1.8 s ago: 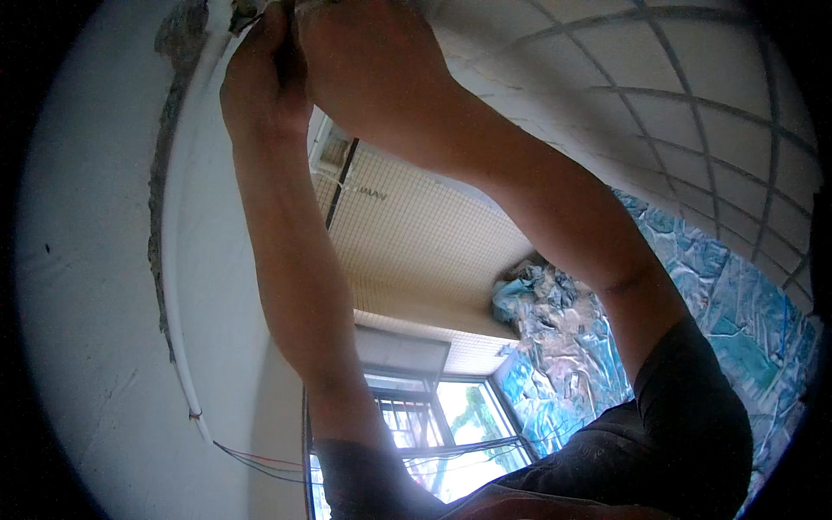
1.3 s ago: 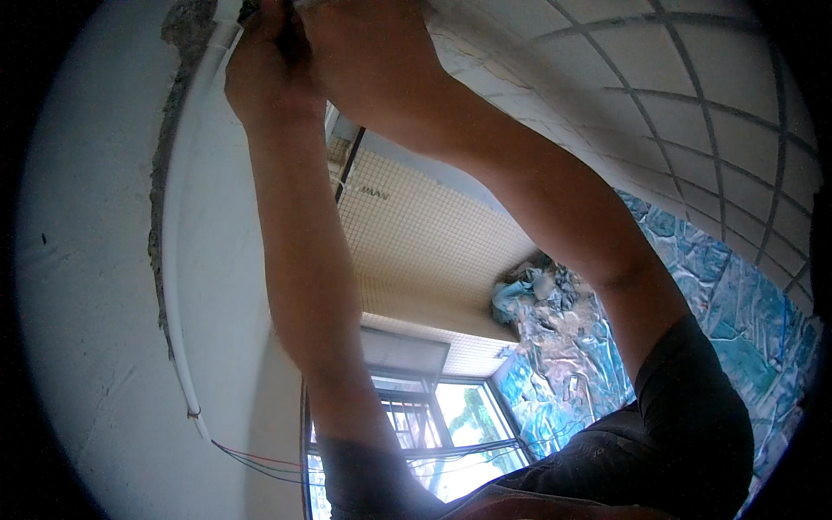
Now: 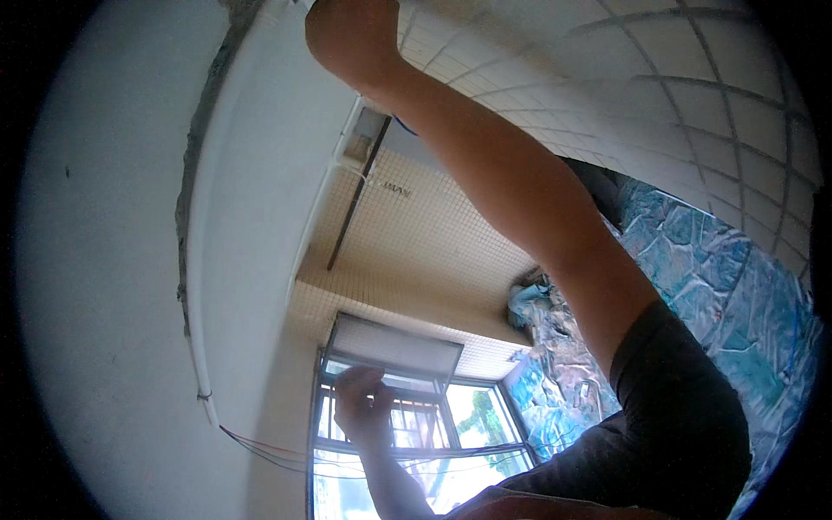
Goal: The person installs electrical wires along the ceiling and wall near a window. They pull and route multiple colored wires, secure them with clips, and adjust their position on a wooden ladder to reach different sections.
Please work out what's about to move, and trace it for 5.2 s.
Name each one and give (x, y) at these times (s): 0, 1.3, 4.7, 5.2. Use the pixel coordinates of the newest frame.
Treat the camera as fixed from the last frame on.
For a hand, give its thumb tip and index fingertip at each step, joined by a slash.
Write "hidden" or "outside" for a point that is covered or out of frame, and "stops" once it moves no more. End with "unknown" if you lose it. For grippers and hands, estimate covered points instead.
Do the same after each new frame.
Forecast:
single blue wire: (404, 126) hidden (522, 62) (492, 83)
left hand: (389, 385)/(378, 373) (462, 497)/(461, 491) (585, 486)/(581, 484) (584, 489)/(577, 487)

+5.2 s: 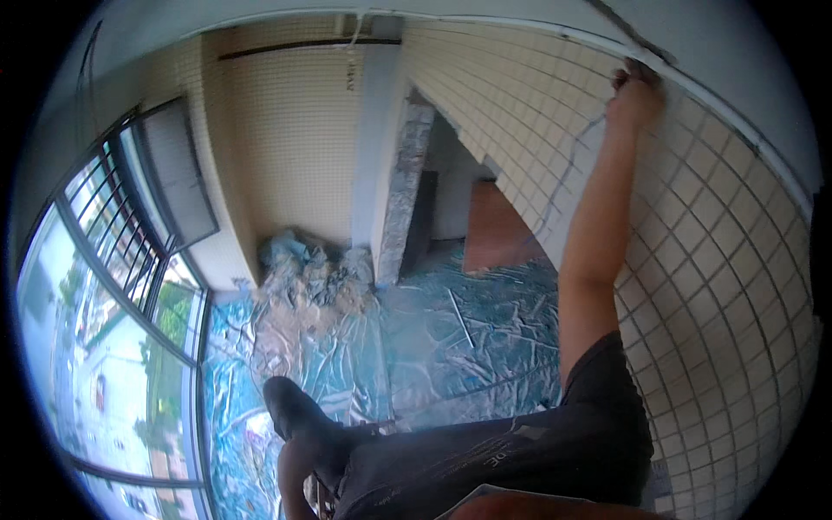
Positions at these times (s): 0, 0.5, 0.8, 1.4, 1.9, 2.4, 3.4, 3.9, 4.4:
single blue wire: (569, 156) (550, 154) (563, 174) (565, 195) (547, 186) (362, 316) (382, 366) (354, 428) (298, 423)
left hand: (320, 449)/(309, 443) (323, 447)/(315, 442) (326, 449)/(318, 443) (328, 447)/(316, 442) (336, 461)/(325, 458) (355, 399)/(322, 360) (256, 363)/(262, 361) (249, 465)/(248, 464) (280, 438)/(281, 441)
right hand: (635, 68)/(637, 62) (634, 67)/(637, 63) (636, 73)/(639, 64) (629, 103)/(627, 83) (585, 121)/(589, 112) (349, 335)/(344, 339) (509, 340)/(495, 339) (371, 380)/(364, 385) (308, 418)/(316, 413)

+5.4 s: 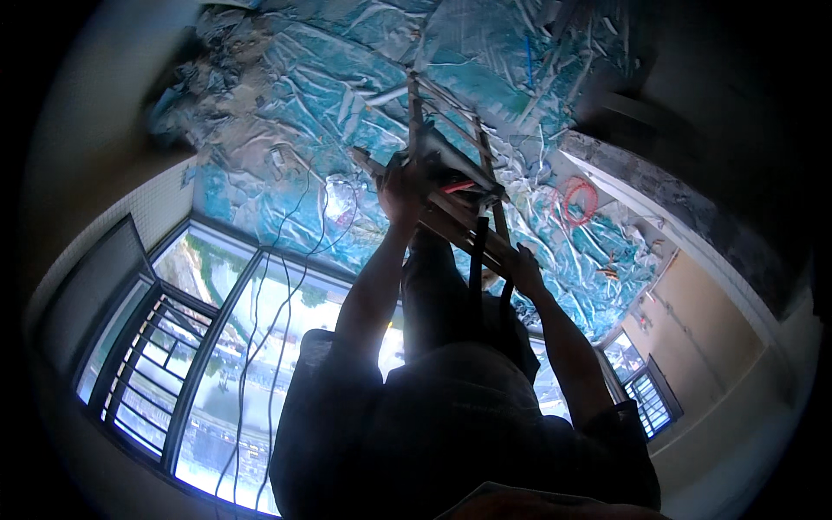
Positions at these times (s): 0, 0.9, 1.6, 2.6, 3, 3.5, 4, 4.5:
single blue wire: hidden hidden hidden (330, 229) (325, 298) (305, 257) (311, 257) (292, 250)
left hand: (411, 172)/(408, 170) (413, 169)/(406, 173) (430, 177)/(420, 173) (371, 273)/(356, 257) (306, 339)/(294, 330) (360, 334)/(341, 333) (345, 324)/(326, 320) (357, 339)/(335, 332)
right hand: (507, 263)/(510, 247) (501, 251)/(502, 243) (492, 216)/(492, 214) (342, 194)/(324, 174) (398, 246)/(381, 256) (259, 172)/(219, 176) (270, 165)/(235, 187) (235, 113)/(194, 119)

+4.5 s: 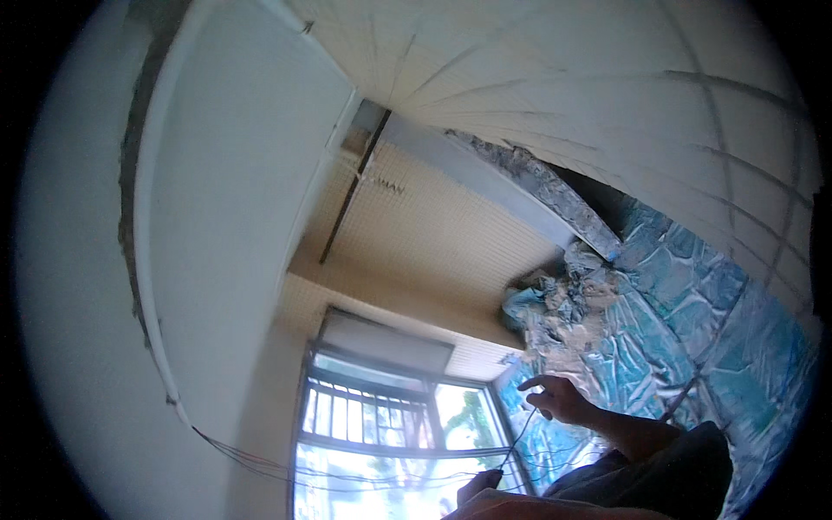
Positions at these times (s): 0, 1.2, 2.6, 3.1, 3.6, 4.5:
single blue wire: (519, 437) (528, 460) (419, 519) (523, 459) (520, 476) (513, 491)
left hand: (505, 480)/(501, 474) outside outside outside (448, 499)/(426, 481) (326, 471)/(311, 455)
right hand: (531, 400)/(524, 391) (674, 168)/(675, 140) (593, 333)/(601, 328) (578, 377)/(591, 374) (523, 443)/(525, 445) (510, 482)/(511, 476)

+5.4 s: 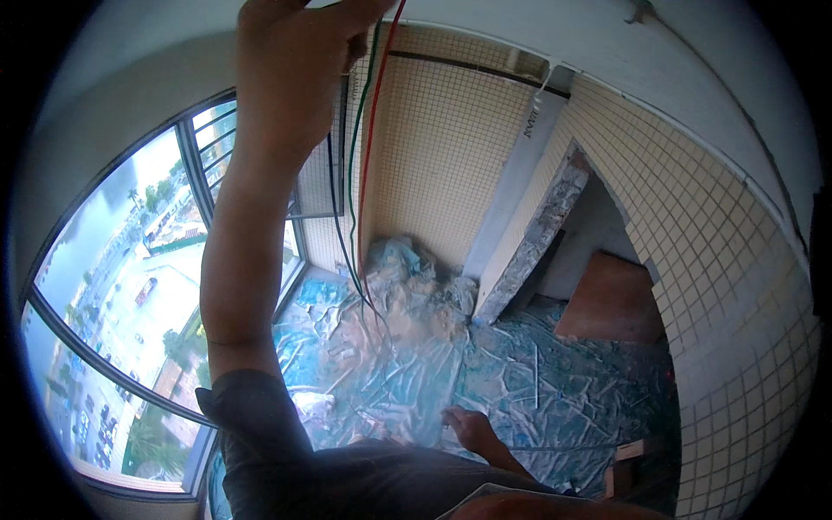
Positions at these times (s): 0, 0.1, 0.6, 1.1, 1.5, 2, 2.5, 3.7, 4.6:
single blue wire: (442, 429) (442, 432) (448, 429) (451, 432) (442, 428) (444, 423) (440, 419) (428, 353) (446, 343)
bunch of red, blue and green wires: (358, 143) (371, 152) (286, 202) (222, 275) (212, 306) (243, 321) (238, 263) (443, 181) (443, 181)
left hand: outside outside (347, 21)/(357, 19) (222, 284)/(232, 292) (214, 318)/(224, 330) (250, 351)/(261, 363) (255, 365)/(257, 355) (415, 379)/(426, 354) (432, 358)/(441, 347)
right hand: (446, 419)/(444, 413) (445, 420)/(444, 414) (452, 419)/(450, 411) (474, 423)/(471, 422) (465, 414)/(461, 414) (469, 415)/(466, 417) (458, 400)/(455, 401) (447, 337)/(434, 328) (470, 317)/(460, 313)

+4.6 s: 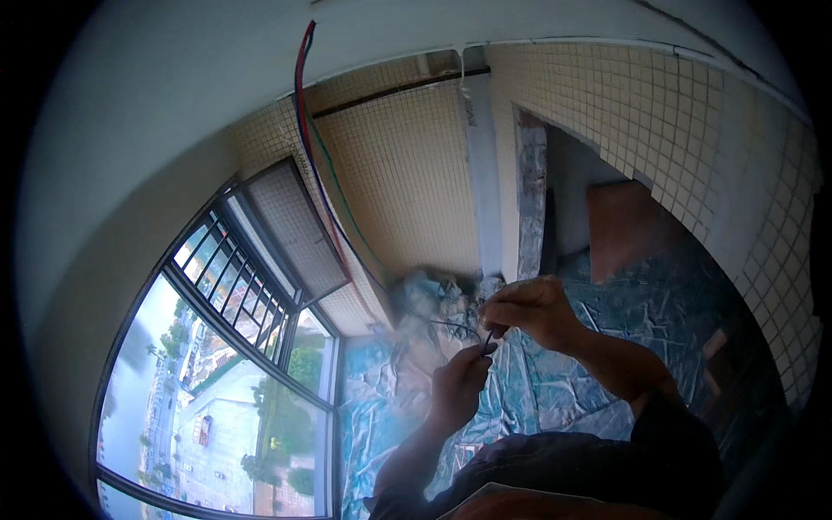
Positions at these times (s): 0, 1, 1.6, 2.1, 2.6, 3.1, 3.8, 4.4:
single blue wire: (487, 342) (591, 291) (711, 205) (709, 172) (710, 162) (702, 148) (700, 122) (703, 125)
left hand: (483, 361)/(486, 348) (555, 330)/(560, 318) (693, 238)/(688, 234) (690, 205)/(685, 199) (694, 191)/(686, 180) (695, 169)/(691, 163) (689, 152)/(687, 146) (692, 135)/(684, 136)
right hand: (494, 309)/(484, 310) (626, 257)/(610, 265) (730, 134)/(733, 120) (732, 99)/(733, 88) (730, 93)/(737, 84) (726, 82)/(727, 76) (724, 67)/(722, 58) (734, 76)/(732, 68)

